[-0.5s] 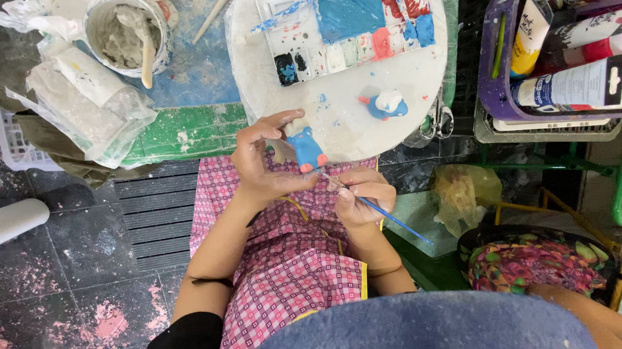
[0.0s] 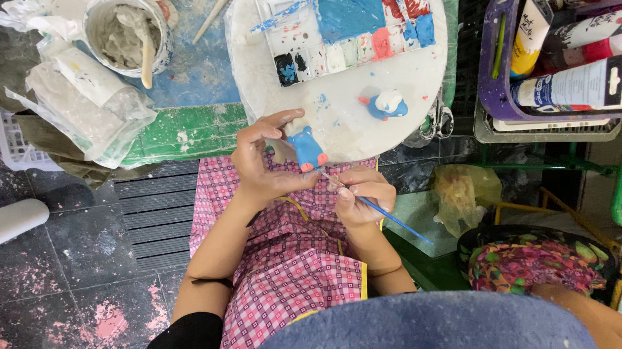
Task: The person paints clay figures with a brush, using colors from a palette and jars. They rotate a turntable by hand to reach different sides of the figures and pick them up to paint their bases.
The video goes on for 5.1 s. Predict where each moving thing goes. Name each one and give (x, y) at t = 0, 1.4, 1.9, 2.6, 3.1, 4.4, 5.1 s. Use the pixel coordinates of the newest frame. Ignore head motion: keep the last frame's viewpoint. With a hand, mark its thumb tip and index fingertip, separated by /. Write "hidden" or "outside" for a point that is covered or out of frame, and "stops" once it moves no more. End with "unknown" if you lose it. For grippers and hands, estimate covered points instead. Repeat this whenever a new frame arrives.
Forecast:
blue and white clay figure: (305, 145) (303, 145) (316, 150) (304, 132) (264, 83) stops
blue and white clay figure: (387, 105) (387, 105) (387, 105) (387, 105) (387, 105) (340, 114) (337, 110)
thin blue paintbrush: (377, 207) (348, 182) (339, 173) (328, 159) (373, 201) (358, 152) (359, 151)
left hand: (322, 169)/(275, 132) (298, 143)/(278, 155) (297, 149)/(288, 166) (257, 133)/(257, 128) (239, 122)/(242, 112) (323, 157)/(310, 138) (322, 155)/(306, 136)
right hand: (340, 188)/(361, 186) (298, 160)/(353, 152) (298, 156)/(343, 137) (292, 141)/(333, 127) (341, 173)/(383, 174) (329, 128)/(371, 114) (330, 126)/(373, 115)

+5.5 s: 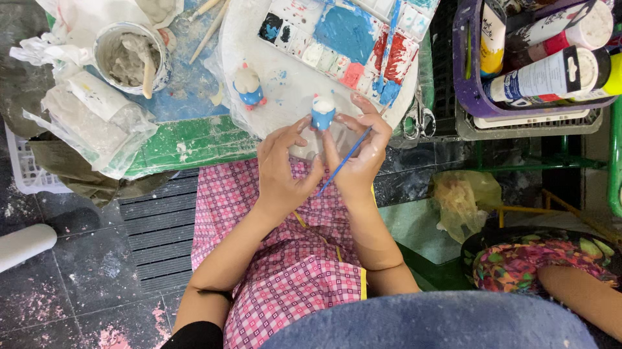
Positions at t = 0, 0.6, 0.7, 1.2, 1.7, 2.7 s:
blue and white clay figure: (248, 86) (248, 86) (248, 86) (248, 86) (248, 86) (271, 104)
thin blue paintbrush: (350, 154) (387, 179) (396, 178) (440, 177) (429, 172) (420, 167)
left hand: (317, 159)/(303, 125) (299, 167)/(295, 156) (288, 167)/(285, 161) (266, 162)/(246, 150) (256, 105)/(259, 85) (254, 111)/(248, 93)
right hand: (323, 131)/(361, 116) (379, 143)/(396, 138) (399, 146)/(405, 139) (417, 154)/(411, 140) (401, 150)/(394, 141) (393, 148)/(385, 141)

